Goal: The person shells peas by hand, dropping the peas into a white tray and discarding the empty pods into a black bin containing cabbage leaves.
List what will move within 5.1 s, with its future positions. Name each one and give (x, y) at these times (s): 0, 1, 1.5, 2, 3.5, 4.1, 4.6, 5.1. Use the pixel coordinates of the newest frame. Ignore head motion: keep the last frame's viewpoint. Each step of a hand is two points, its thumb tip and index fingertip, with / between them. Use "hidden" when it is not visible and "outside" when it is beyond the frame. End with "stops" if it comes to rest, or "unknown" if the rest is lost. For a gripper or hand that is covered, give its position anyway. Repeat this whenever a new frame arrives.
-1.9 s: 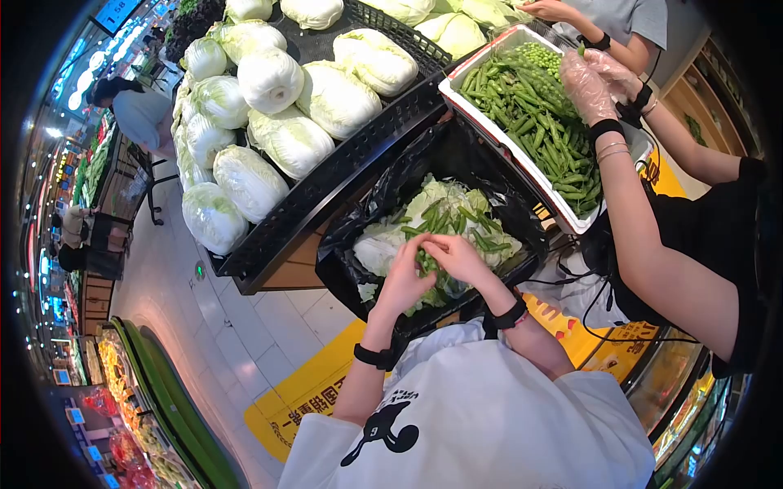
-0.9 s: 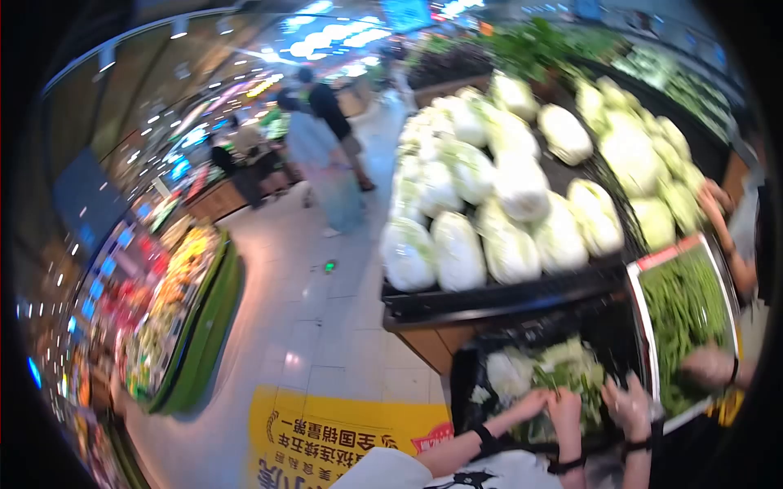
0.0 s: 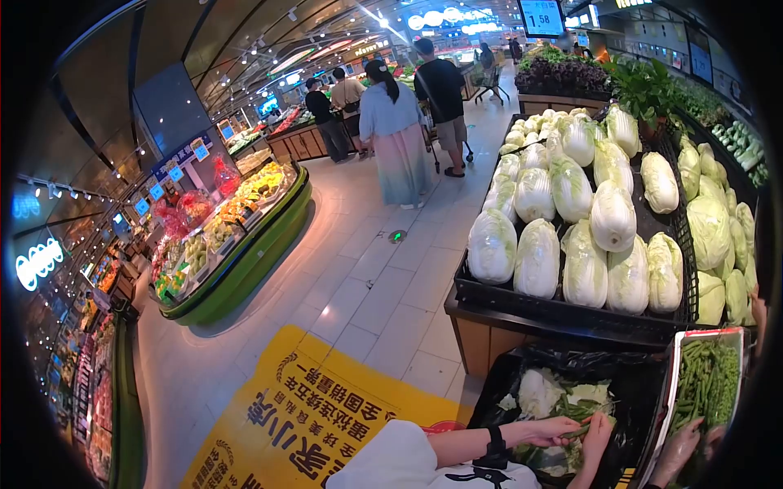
green pea pod: (582, 427) (582, 428) (619, 417) (603, 451) hidden hidden hidden hidden
small handful of shelled peas: hidden hidden (556, 418) (638, 383) hidden hidden hidden hidden
bunch of green pea pods: hidden hidden hidden hidden (695, 404) (692, 406) (688, 395) (681, 412)
left hand: (579, 428)/(579, 434) (571, 425)/(578, 426) (567, 408)/(577, 412) (649, 366)/(657, 370) (689, 388)/(705, 370) (699, 364)/(703, 345) (684, 405)/(694, 382) (677, 423)/(690, 403)
right hand: (601, 415)/(590, 427) (602, 412)/(593, 422) (614, 420)/(615, 418) (602, 463)/(606, 455) (676, 422)/(696, 414) (683, 415)/(696, 411) (695, 402)/(698, 401) (688, 412)/(691, 405)

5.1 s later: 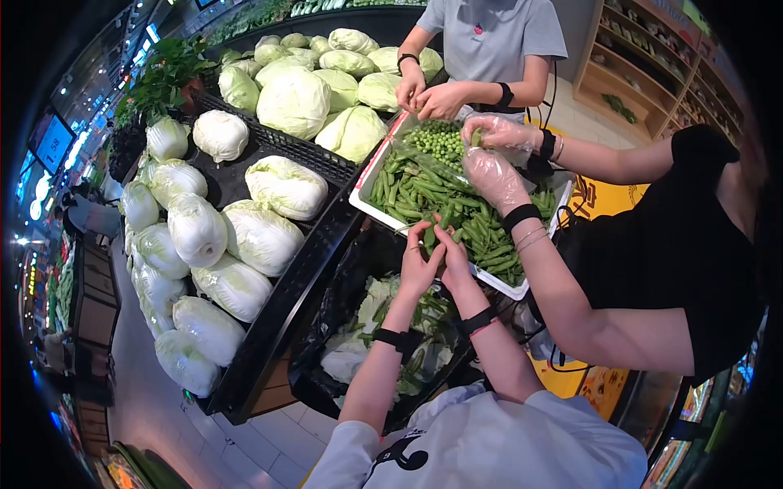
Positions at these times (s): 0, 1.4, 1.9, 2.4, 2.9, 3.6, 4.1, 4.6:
bunch of green pea pods: (433, 237) (479, 261) (497, 289) (480, 321) (374, 429) (353, 400) (361, 408) (360, 420)
green pea pod: hidden hidden hidden hidden hidden (313, 424) (327, 427) (342, 420)
left hand: (443, 248)/(428, 224) (454, 242)/(456, 227) (460, 250)/(461, 232) (434, 275)/(440, 258) (334, 421)/(336, 412) (312, 434)/(316, 420) (338, 432)/(322, 418) (345, 426)/(332, 404)
right hand: (439, 228)/(435, 216) (485, 249)/(471, 233) (501, 284)/(492, 265) (491, 333)/(469, 291) (396, 438)/(365, 417) (346, 419)/(345, 383) (351, 424)/(349, 390) (356, 435)/(352, 404)

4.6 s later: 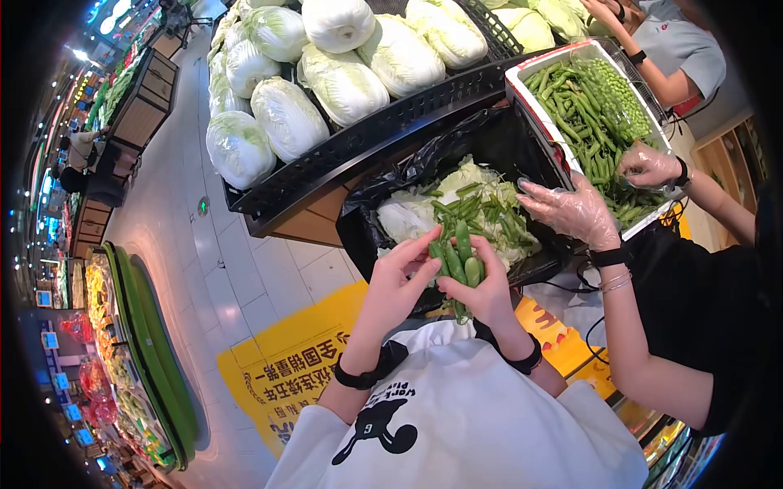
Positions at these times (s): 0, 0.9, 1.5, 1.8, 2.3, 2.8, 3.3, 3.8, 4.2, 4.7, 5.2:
bunch of green pea pods: (461, 263) (453, 253) (453, 241) (454, 241) (449, 244) (446, 237) (445, 237) (422, 253) (414, 279) (444, 292) (484, 295)
green pea pod: (438, 254) (433, 255) (429, 241) (431, 243) hidden hidden hidden hidden hidden (413, 288) (447, 296)
left hand: (438, 263)/(439, 229) (423, 238)/(424, 257) (434, 247)/(437, 251) (431, 248)/(437, 257) (422, 245)/(425, 249) (415, 242)/(414, 236) (412, 249)/(405, 246) (387, 253)/(379, 250) (383, 263)/(377, 264) (398, 287)/(404, 268) (426, 286)/(416, 291)
right hand: (443, 280)/(456, 242) (440, 266)/(446, 238) (440, 258)/(449, 227) (442, 260)/(450, 228) (438, 257)/(448, 224) (437, 258)/(444, 229) (429, 259)/(447, 213) (410, 269)/(423, 225) (407, 299)/(421, 267) (430, 313)/(442, 284) (464, 315)/(484, 282)

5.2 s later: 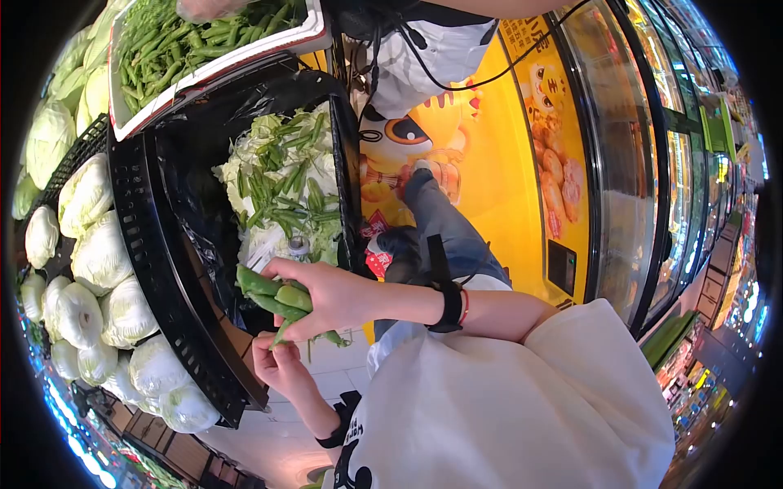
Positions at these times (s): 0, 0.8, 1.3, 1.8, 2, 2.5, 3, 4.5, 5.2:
bunch of green pea pods: (279, 297) (290, 337) (270, 351) (259, 316) (254, 308) (252, 315) (261, 291) (248, 362) (245, 314)
green pea pod: (283, 330) (297, 370) (289, 382) (280, 357) (278, 350) (270, 351) hidden hidden hidden
left hand: (275, 338)/(283, 344) (299, 380)/(303, 382) (300, 411)/(311, 399) (297, 393)/(286, 376) (293, 386)/(289, 368) (270, 384)/(276, 369) (279, 409)/(258, 394) (288, 416)/(266, 413) (259, 391)/(263, 381)
right hand: (292, 339)/(265, 290) (292, 369)/(272, 312) (286, 371)/(254, 337) (270, 340)/(235, 298) (270, 331)/(232, 284) (255, 336)/(227, 300) (241, 297)/(236, 299) (296, 360)/(253, 356) (236, 334)/(208, 291)

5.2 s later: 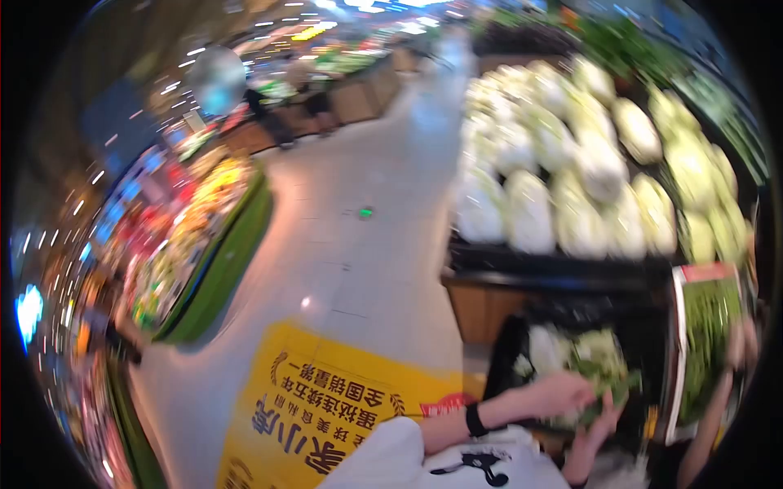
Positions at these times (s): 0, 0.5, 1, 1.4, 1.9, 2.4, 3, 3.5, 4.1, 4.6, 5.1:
bunch of green pea pods: (604, 399) (610, 409) (607, 406) (606, 406) (607, 406) (617, 403) (613, 408) (628, 406) (628, 405) (625, 402) (625, 399)
green pea pod: hidden (595, 402) (592, 401) (595, 401) (597, 401) (607, 397) hidden hidden (617, 398) (613, 394) (618, 388)
left hand: (585, 399)/(578, 396) (582, 409)/(581, 404) (583, 402)/(590, 395) (582, 405)/(599, 395) (584, 402)/(598, 396) (597, 395)/(610, 392) (599, 403)/(603, 393) (610, 397)/(614, 391) (609, 394)/(614, 391) (616, 388)/(615, 391) (615, 388)/(615, 386)
right hand: (605, 392)/(620, 377) (602, 404)/(615, 392) (602, 399)/(612, 394) (605, 397)/(609, 391) (605, 398)/(609, 392) (616, 394)/(624, 389) (612, 398)/(625, 391) (623, 398)/(635, 393) (625, 397)/(637, 390) (623, 394)/(634, 386) (623, 392)/(633, 385)

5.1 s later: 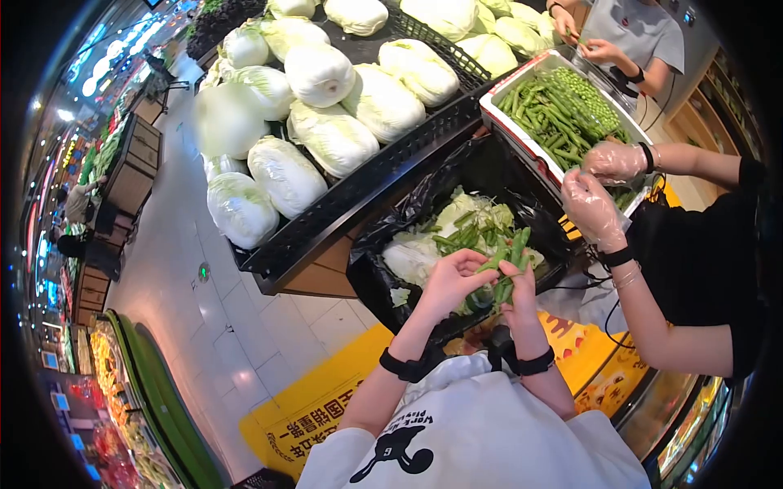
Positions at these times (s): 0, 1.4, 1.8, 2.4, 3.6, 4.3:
bunch of green pea pods: (513, 263) (537, 289) (567, 260) (530, 234) (474, 243) (472, 241)
left hand: (487, 267)/(487, 264) (453, 195)/(465, 191) (568, 48)/(591, 56) (512, 258)/(507, 240) (450, 256)/(448, 243) (458, 251)/(459, 237)
right hand: (502, 262)/(510, 241) (528, 292)/(541, 277) (557, 265)/(565, 249) (522, 240)/(518, 213) (462, 249)/(465, 226) (465, 247)/(468, 229)

